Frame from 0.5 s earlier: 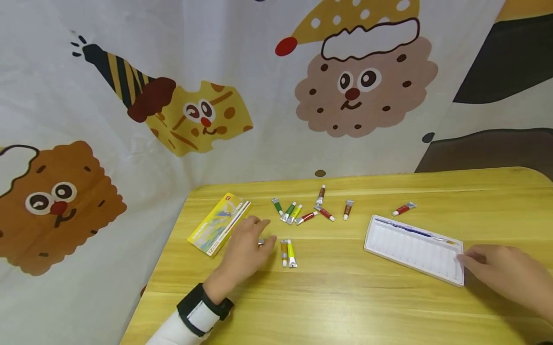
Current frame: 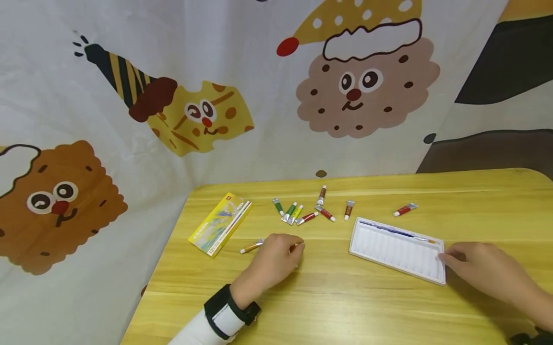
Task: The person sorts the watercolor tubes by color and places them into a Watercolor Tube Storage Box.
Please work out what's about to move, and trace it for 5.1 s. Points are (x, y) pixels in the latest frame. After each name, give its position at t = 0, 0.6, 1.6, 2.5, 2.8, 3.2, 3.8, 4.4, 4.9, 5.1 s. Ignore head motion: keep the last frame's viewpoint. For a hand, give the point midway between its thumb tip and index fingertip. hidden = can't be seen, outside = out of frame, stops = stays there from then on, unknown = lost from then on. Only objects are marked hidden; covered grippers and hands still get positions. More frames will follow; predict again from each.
white plastic paint tray: (397, 250) (377, 255) (351, 254) (347, 250) stops
ochre paint tube: (251, 246) (251, 246) (251, 246) (251, 246) (251, 246) (251, 246) (258, 243) (257, 239) (268, 232) (277, 229)
left hand: (307, 248) (324, 269) (311, 266) (308, 265) (306, 258) (261, 228) (255, 248) (256, 245) (271, 235) (279, 234)
right hand: (447, 259) (424, 260) (395, 256) (390, 253) (390, 252) (392, 252) (392, 255) stops

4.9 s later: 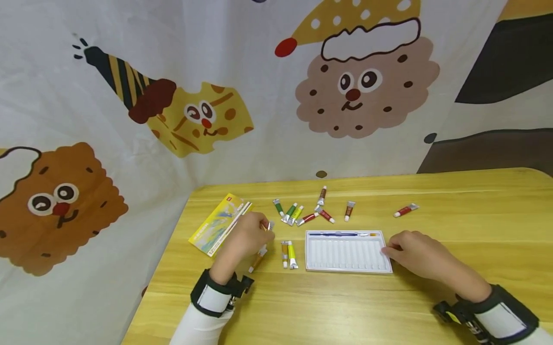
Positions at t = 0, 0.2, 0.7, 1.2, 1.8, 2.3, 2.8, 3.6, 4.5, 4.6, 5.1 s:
ochre paint tube: (266, 233) (275, 230) (295, 232) (307, 242) (312, 251) stops
left hand: (271, 236) (278, 234) (299, 239) (312, 251) (314, 254) (317, 255) (314, 257) (315, 258) (313, 251) (313, 248) (285, 234)

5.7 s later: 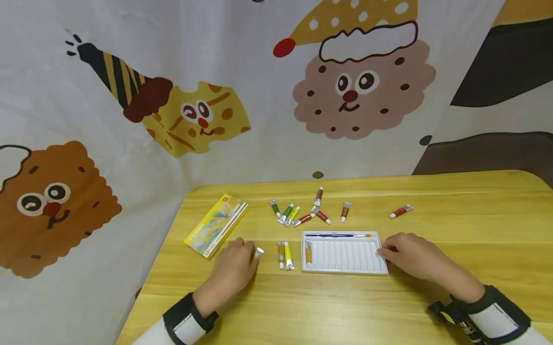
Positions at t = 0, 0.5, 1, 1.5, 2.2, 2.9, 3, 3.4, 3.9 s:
orange-yellow paint tube: (257, 256) (256, 257) (262, 253) (280, 247) (307, 242) (314, 251) stops
left hand: (258, 260) (258, 264) (265, 256) (285, 246) (311, 241) (316, 253) stops

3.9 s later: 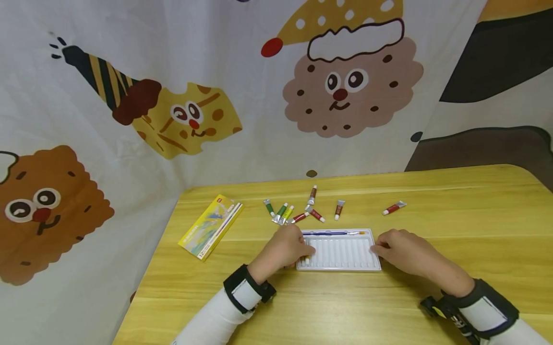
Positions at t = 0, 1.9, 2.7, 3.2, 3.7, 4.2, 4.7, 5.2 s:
yellow-brown paint tube: (275, 255) (275, 255) (275, 255) (275, 254) (275, 247) (282, 233) (304, 237) (312, 245)
left hand: (310, 255) (309, 260) (275, 242) (276, 261) (277, 258) (288, 239) (309, 245) (313, 256)

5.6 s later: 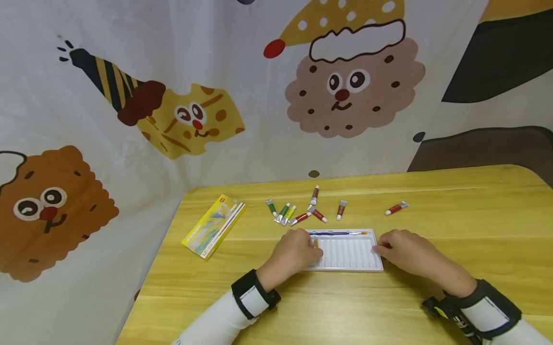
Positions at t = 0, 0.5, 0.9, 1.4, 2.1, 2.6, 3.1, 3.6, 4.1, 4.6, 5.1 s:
left hand: (315, 258) (318, 258) (316, 259) (317, 260) (319, 260) (321, 261) (320, 261) (308, 251) (285, 249) (284, 258) (284, 254)

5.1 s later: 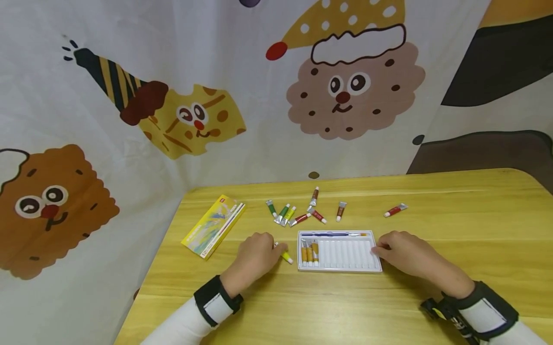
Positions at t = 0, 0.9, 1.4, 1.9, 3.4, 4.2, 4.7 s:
lemon yellow paint tube: (284, 254) (280, 251) (288, 242) (304, 241) (322, 255) stops
left hand: (283, 254) (284, 257) (294, 244) (311, 242) (322, 253) (324, 261) (324, 260)

